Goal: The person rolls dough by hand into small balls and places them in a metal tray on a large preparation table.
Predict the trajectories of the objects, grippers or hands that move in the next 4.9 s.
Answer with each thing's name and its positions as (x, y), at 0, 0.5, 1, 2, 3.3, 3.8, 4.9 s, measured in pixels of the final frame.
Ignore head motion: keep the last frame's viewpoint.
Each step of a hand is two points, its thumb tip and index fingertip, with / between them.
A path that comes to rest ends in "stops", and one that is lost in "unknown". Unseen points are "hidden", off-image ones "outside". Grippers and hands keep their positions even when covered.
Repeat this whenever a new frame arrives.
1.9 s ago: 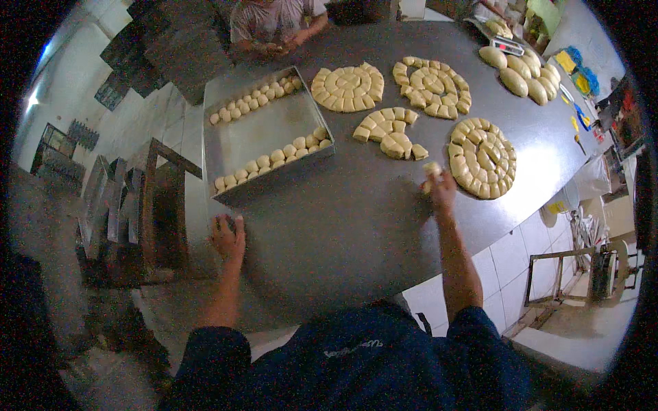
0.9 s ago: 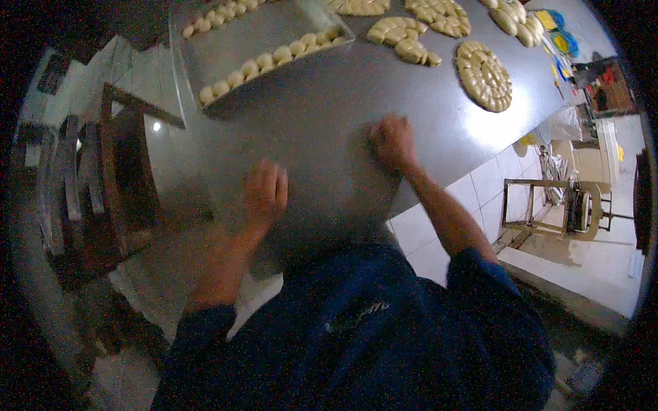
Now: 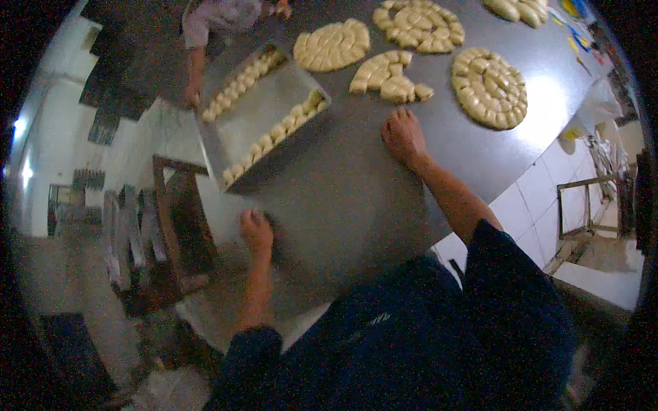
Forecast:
small dough ball: (257, 218) (278, 234) (226, 150) stops
small dough ball: hidden hidden (312, 217) (230, 159) stops
small dough ball: (424, 92) (424, 92) (424, 92) (424, 92) hidden (275, 241) (283, 227)
small dough ball: hidden hidden hidden hidden (391, 214) (415, 145) (402, 141)
left hand: (257, 211)/(253, 210) (281, 224)/(277, 224) (225, 236)/(223, 229) (269, 210)/(245, 203) (313, 247)/(307, 242) (274, 227)/(271, 226) (286, 227)/(277, 223)
right hand: (389, 130)/(393, 126) (398, 149)/(401, 144) (315, 217)/(317, 208) (364, 116)/(373, 104) (386, 204)/(393, 196) (408, 148)/(413, 144) (395, 143)/(397, 134)

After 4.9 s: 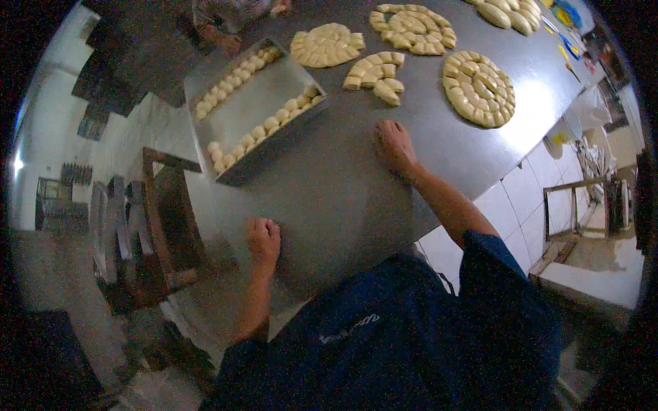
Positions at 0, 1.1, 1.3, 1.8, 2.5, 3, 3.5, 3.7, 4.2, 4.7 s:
small dough ball: (268, 224) (228, 152) (223, 140) stops
small dough ball: (387, 139) (250, 146) (227, 149) stops
small dough ball: (383, 90) (383, 90) (383, 90) (381, 102) (313, 190) (292, 225) (283, 233) (280, 237) (271, 245) (253, 211)
small dough ball: hidden hidden hidden (389, 90) (341, 166) (383, 169) (403, 192) (359, 145) (391, 162) (366, 134)
small dough piece: hidden hidden hidden hidden (326, 171) (307, 198) stops
left hand: (271, 225)/(262, 221) (241, 191)/(220, 195) (239, 191)/(220, 192) (238, 193)/(214, 190) (324, 178)/(318, 176) (287, 220)/(286, 215) (269, 250)/(265, 247) (280, 214)/(276, 213) (274, 225)/(268, 221) (263, 213)/(259, 211)
right hand: (380, 141)/(382, 132) (223, 141)/(236, 122) (360, 121)/(373, 112) (368, 95)/(375, 93) (358, 151)/(352, 148) (368, 180)/(375, 177) (388, 186)/(395, 175) (363, 161)/(372, 151) (376, 160)/(380, 150) (366, 144)/(371, 134)

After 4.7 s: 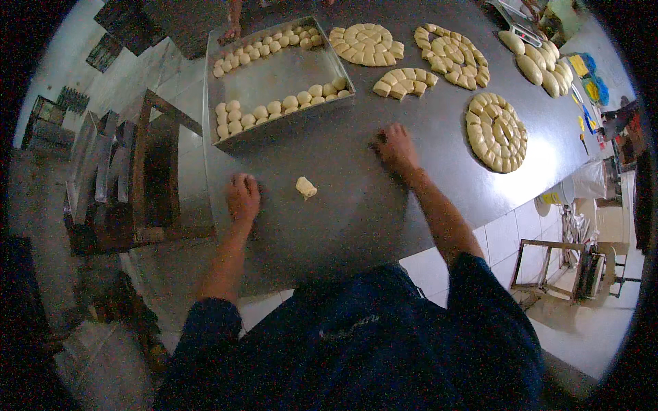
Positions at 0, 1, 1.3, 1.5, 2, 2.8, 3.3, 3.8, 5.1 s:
small dough ball: (247, 185) (246, 217) (240, 103) (256, 94) (245, 99) stops
small dough ball: (382, 141) (262, 225) (257, 106) (254, 107) (246, 108) stops
small dough piece: (305, 187) (305, 187) (305, 187) (305, 187) (348, 161) (303, 177) (270, 202) (243, 224) (259, 208)
small dough ball: hidden hidden hidden hidden hidden hidden (370, 186) (406, 176) (402, 170)
left hand: (254, 190)/(251, 187) (218, 166)/(212, 160) (236, 161)/(210, 157) (239, 156)/(213, 151) (235, 165)/(215, 155) (294, 170)/(297, 159) (295, 230)/(290, 219) (246, 208)/(241, 201) (263, 193)/(245, 180)
right hand: (377, 150)/(384, 143) (268, 218)/(268, 197) (242, 110)/(252, 97) (246, 96)/(260, 88) (345, 157)/(351, 146) (299, 192)/(306, 185) (362, 188)/(374, 181) (391, 166)/(402, 162) (403, 161)/(409, 156)

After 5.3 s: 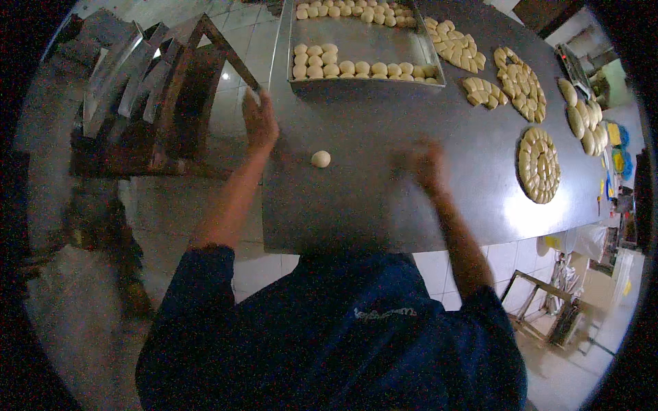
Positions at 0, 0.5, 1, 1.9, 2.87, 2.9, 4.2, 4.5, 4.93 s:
small dough piece: (321, 158) (354, 47) (344, 51) stops
small dough ball: (419, 160) (386, 110) (344, 60) stops
small dough ball: hidden hidden hidden (467, 150) (322, 173) (325, 167) (299, 161) (293, 167) (316, 140)
small dough ball: hidden hidden hidden (480, 167) (482, 184) (478, 174) (486, 160) (483, 171) (493, 168)
small dough piece: hidden hidden hidden (466, 157) (380, 146) stops
left hand: (283, 109)/(257, 94) (304, 109)/(274, 97) (307, 120)/(281, 101) (402, 159)/(387, 130) (333, 177)/(327, 164) (343, 170)/(337, 159) (314, 148)/(308, 145) (313, 160)/(308, 156) (328, 142)/(324, 137)
right hand: (399, 156)/(406, 144) (350, 51)/(362, 45) (421, 119)/(432, 115) (467, 155)/(469, 152) (467, 183)/(474, 182) (462, 175)/(469, 175) (472, 156)/(477, 149) (476, 165)/(477, 158) (483, 164)/(487, 161)

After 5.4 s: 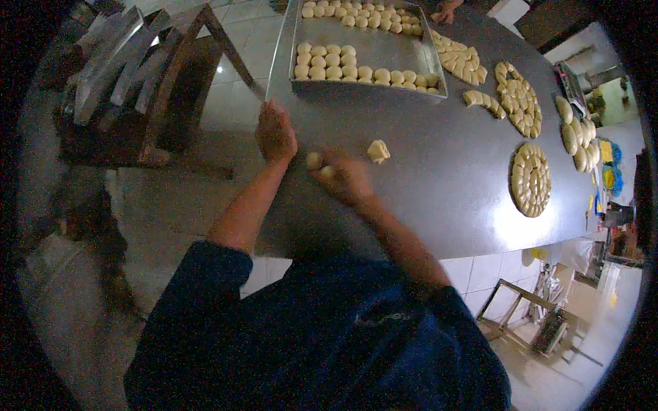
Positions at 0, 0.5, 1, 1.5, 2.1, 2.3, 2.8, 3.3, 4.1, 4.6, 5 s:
small dough ball: (314, 160) (355, 53) (362, 49) stops
small dough ball: (327, 173) (345, 115) (363, 59) stops
small dough piece: (378, 152) (378, 152) (420, 143) (476, 130) (384, 174) (331, 186) (363, 148) hidden hidden (323, 166) (390, 54)
small dough ball: hidden hidden hidden hidden (429, 165) (453, 209) (436, 142) (448, 173) (466, 147) (328, 181) (392, 65)
left hand: (279, 114)/(264, 101) (312, 120)/(287, 97) (300, 142)/(274, 123) (324, 172)/(303, 148) (376, 183)/(370, 172) (342, 187)/(343, 176) (353, 182)/(347, 179) (329, 174)/(323, 169) (340, 157)/(332, 145) (297, 133)/(264, 120) (312, 131)/(274, 117)
right hand: (330, 169)/(335, 154) (364, 51)/(375, 47) (406, 133)/(411, 127) (464, 129)/(469, 131) (420, 189)/(427, 179) (439, 200)/(447, 191) (424, 158)/(431, 150) (439, 165)/(442, 159) (460, 146)/(461, 146) (327, 165)/(330, 152) (376, 49)/(392, 38)

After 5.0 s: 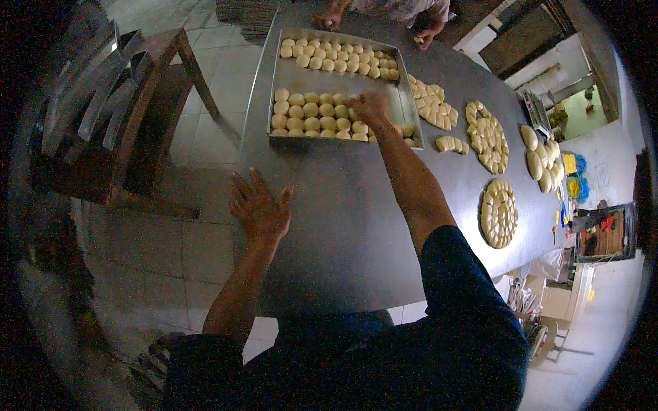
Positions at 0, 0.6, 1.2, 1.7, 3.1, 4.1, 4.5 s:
small dough ball: (464, 148) (419, 204) (346, 278) (302, 216) (397, 110) stops
small dough ball: hidden hidden (428, 273) (425, 241) (437, 209) (395, 121) (395, 121)
cut dough chunk: (445, 143) (445, 143) (445, 143) (445, 143) (445, 143) (402, 164) (383, 173)
left hand: (283, 188)/(244, 173) (280, 194)/(256, 175) (306, 255)/(292, 251) (328, 229)/(325, 217) (264, 198)/(238, 182) (287, 195)/(251, 176) (344, 191)/(320, 183)
right hand: (342, 98)/(358, 85) (418, 144)/(419, 124) (394, 265)/(395, 244) (410, 230)/(415, 223) (396, 208)/(398, 198) (437, 125)/(450, 119) (384, 200)/(385, 183)

